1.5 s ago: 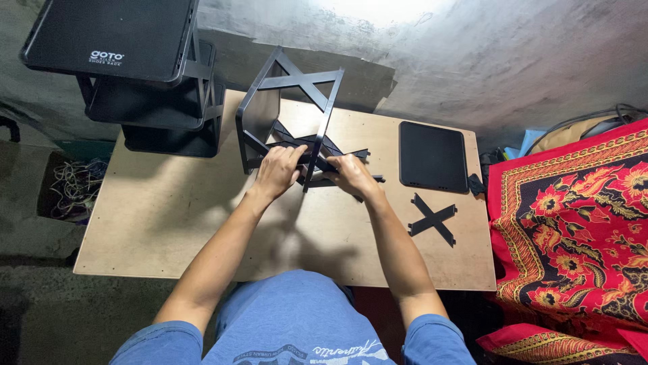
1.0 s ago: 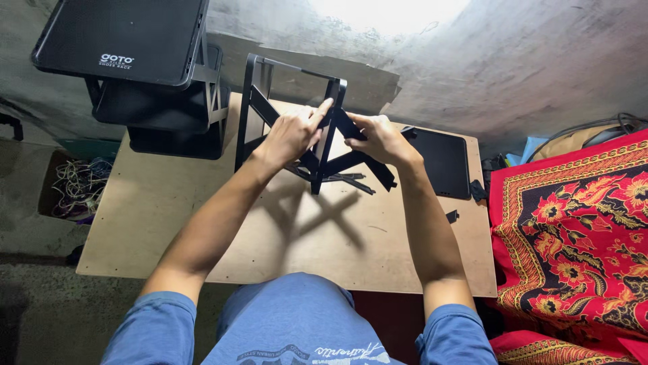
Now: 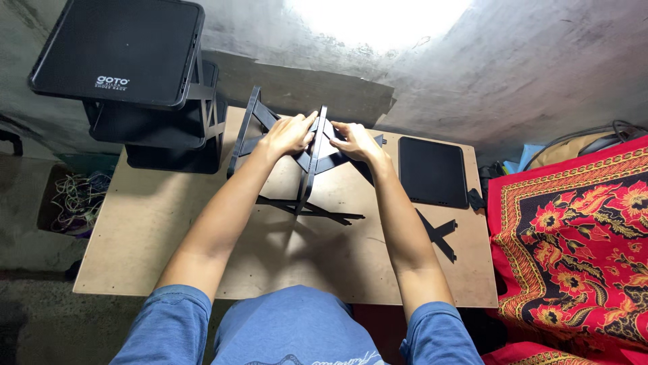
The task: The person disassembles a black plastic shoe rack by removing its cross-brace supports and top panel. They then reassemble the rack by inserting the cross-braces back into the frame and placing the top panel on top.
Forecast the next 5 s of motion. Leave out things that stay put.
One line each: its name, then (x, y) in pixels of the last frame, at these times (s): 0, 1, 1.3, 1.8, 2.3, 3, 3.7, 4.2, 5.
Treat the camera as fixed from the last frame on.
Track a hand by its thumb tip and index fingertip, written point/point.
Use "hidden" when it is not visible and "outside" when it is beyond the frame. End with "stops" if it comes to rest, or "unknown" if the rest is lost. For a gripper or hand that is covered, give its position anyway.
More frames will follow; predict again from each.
black X-shaped cross-brace: (352, 155) (350, 157) (352, 154) (351, 157) (352, 160) (359, 155) (381, 162) (423, 186) (419, 217)
left hand: (312, 134)/(315, 111) (320, 145)/(314, 110) (322, 144)/(316, 110) (321, 146)/(316, 111) (321, 147)/(317, 113) (322, 148)/(319, 113) (367, 172)/(365, 147) (400, 197)/(403, 182) (405, 232)/(402, 214)
right hand: (330, 142)/(330, 122) (342, 162)/(341, 140) (347, 155)/(340, 130) (342, 164)/(343, 138) (337, 171)/(343, 141) (347, 165)/(346, 131) (367, 166)/(378, 134) (416, 201)/(439, 177) (424, 229)/(430, 217)

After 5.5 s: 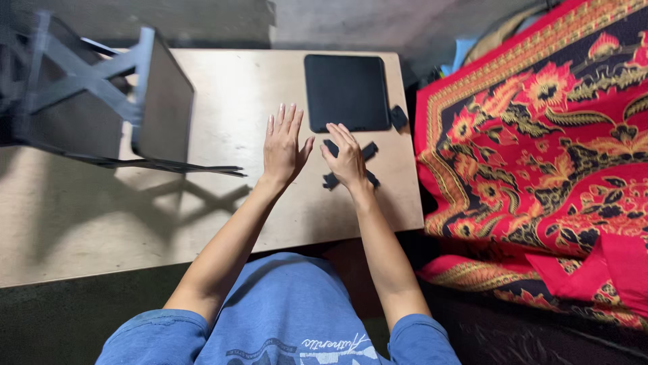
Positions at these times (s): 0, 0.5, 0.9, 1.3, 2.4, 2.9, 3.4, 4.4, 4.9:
black plastic shoe rack frame: (76, 101) (76, 101) (76, 101) (105, 109) (90, 138) (91, 137) (102, 135) (87, 135) (80, 124)
black square shelf panel: (164, 106) (164, 106) (164, 106) (169, 109) (151, 140) (155, 136) (164, 135) (154, 140) (153, 129)
black X-shaped cross-brace: (192, 168) (192, 168) (215, 176) (211, 163) (191, 141) (192, 140) (200, 137) (204, 142) (239, 139)
left hand: (312, 139)/(299, 109) (189, 130)/(156, 101) (157, 153)/(124, 124) (166, 172)/(155, 148) (133, 133)/(131, 102) (173, 135)/(144, 82) (181, 130)/(159, 86) (174, 118)/(153, 85) (231, 152)/(228, 130)
right hand: (323, 148)/(329, 126) (202, 170)/(196, 139) (202, 175)/(199, 169) (194, 161)/(196, 154) (170, 125)/(167, 98) (200, 157)/(183, 100) (218, 148)/(191, 105) (209, 153)/(205, 106) (235, 148)/(245, 99)

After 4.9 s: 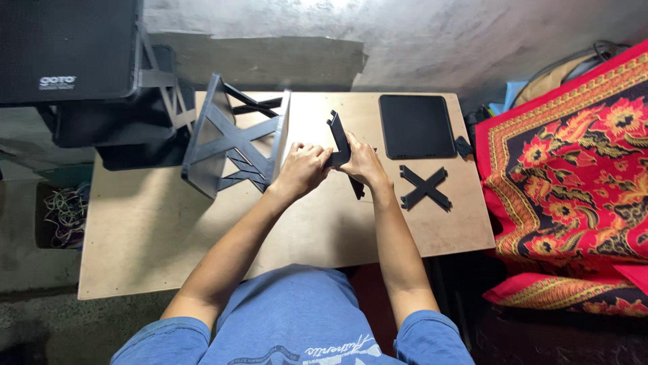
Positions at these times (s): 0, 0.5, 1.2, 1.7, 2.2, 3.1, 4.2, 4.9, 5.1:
black plastic shoe rack frame: (225, 142) (225, 142) (225, 142) (225, 142) (225, 142) (224, 155) (231, 156) (229, 154) (226, 154)
black square shelf panel: (280, 142) (280, 142) (280, 142) (280, 142) (280, 142) (268, 147) (281, 149) (279, 143) (287, 141)
black X-shaped cross-brace: (346, 156) (398, 156) (413, 182) (421, 201) stops
left hand: (330, 169)/(330, 151) (377, 175)/(374, 159) (399, 203)/(393, 179) (370, 172)/(360, 143) (264, 147)/(251, 119) (266, 137)/(251, 117) (267, 161)/(250, 124) (252, 153)/(252, 117) (246, 160)/(249, 123)
right hand: (330, 167)/(342, 126) (401, 177)/(417, 157) (418, 198)/(427, 179) (384, 175)/(391, 153) (282, 163)/(290, 137) (272, 176)/(287, 131) (279, 140)/(285, 105) (280, 122)/(278, 113) (283, 122)/(279, 108)

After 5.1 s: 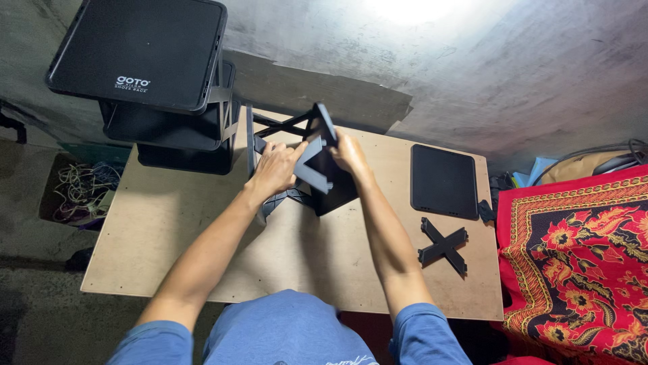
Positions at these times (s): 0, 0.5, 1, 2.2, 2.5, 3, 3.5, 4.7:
black plastic shoe rack frame: (271, 164) (277, 162) (282, 170) (314, 143) (311, 151) (309, 151) (306, 153) (309, 145)
black square shelf panel: (331, 165) (325, 165) (326, 170) (352, 156) stops
left hand: (291, 175)/(303, 141) (294, 172)/(308, 136) (291, 145)/(264, 109) (300, 170)/(289, 148) (295, 183)/(284, 163) (302, 179)/(269, 147) (327, 163)/(335, 117) (326, 146)/(341, 115)
right hand: (331, 147)/(329, 133) (315, 148)/(323, 135) (325, 137)/(337, 122) (349, 177)/(357, 163) (344, 191)/(354, 178) (336, 185)/(363, 167) (338, 164)/(368, 130) (348, 139)/(368, 113)

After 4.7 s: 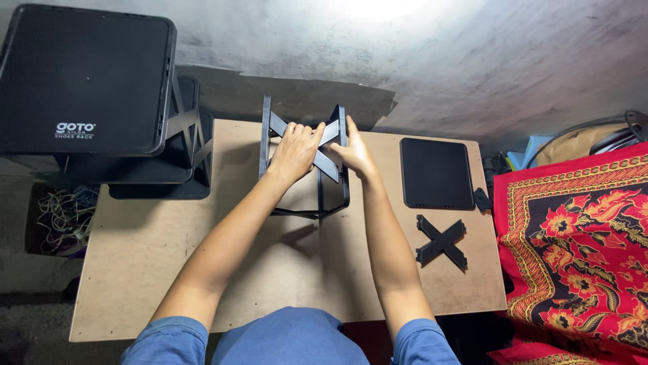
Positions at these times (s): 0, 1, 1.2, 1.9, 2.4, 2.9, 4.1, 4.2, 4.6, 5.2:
black plastic shoe rack frame: (291, 160) (291, 166) (291, 165) (293, 168) (292, 170) (297, 167) (286, 183) (285, 185) (284, 186) (283, 179)
black square shelf panel: (337, 164) (340, 169) (339, 169) (339, 174) (338, 173) (340, 168) (330, 180) stops
left hand: (308, 158)/(320, 124) (310, 163)/(321, 129) (308, 158)/(322, 125) (317, 169)/(319, 131) (301, 123)/(262, 92) (293, 126)/(272, 120) (283, 221)/(257, 203) (283, 220)/(250, 198) (298, 184)/(271, 146) (315, 158)/(319, 121)
right hand: (332, 146)/(349, 114) (345, 143)/(345, 122) (341, 143)/(345, 121) (336, 141)/(345, 116) (338, 117)/(338, 121) (349, 123)/(345, 128) (330, 217)/(343, 200) (326, 215)/(345, 196) (320, 183)/(347, 153) (334, 175)/(338, 161)

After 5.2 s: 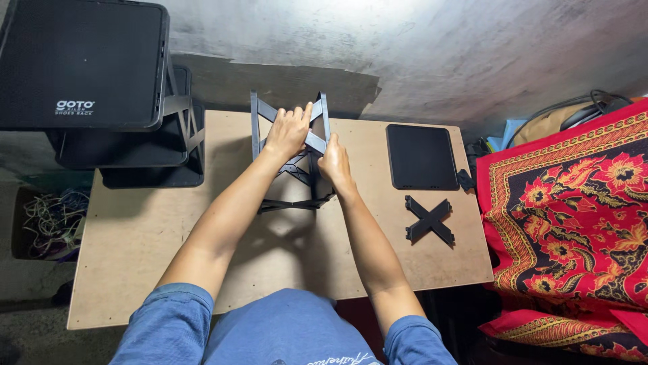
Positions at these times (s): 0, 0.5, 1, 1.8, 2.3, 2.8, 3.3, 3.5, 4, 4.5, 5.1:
black square shelf panel: (323, 154) (324, 151) (330, 157) (332, 158) (331, 157) (336, 159) (355, 163) (364, 162) (375, 135) (388, 129) (405, 148)
left hand: (309, 136)/(312, 98) (296, 142)/(307, 101) (304, 143)/(311, 106) (304, 144)/(313, 111) (305, 141)/(312, 109) (294, 140)/(307, 106) (314, 167)/(310, 111) (341, 147)/(327, 103) (382, 123)/(377, 131) (379, 113)/(381, 104) (372, 148)/(370, 135)
right hand: (328, 152)/(331, 139) (328, 156)/(334, 132) (322, 133)/(330, 105) (329, 120)/(330, 107) (329, 123)/(327, 105) (343, 124)/(343, 109) (366, 129)/(373, 110) (380, 138)/(390, 121) (378, 160)/(388, 144) (409, 153)/(420, 142) (433, 163)/(437, 160)

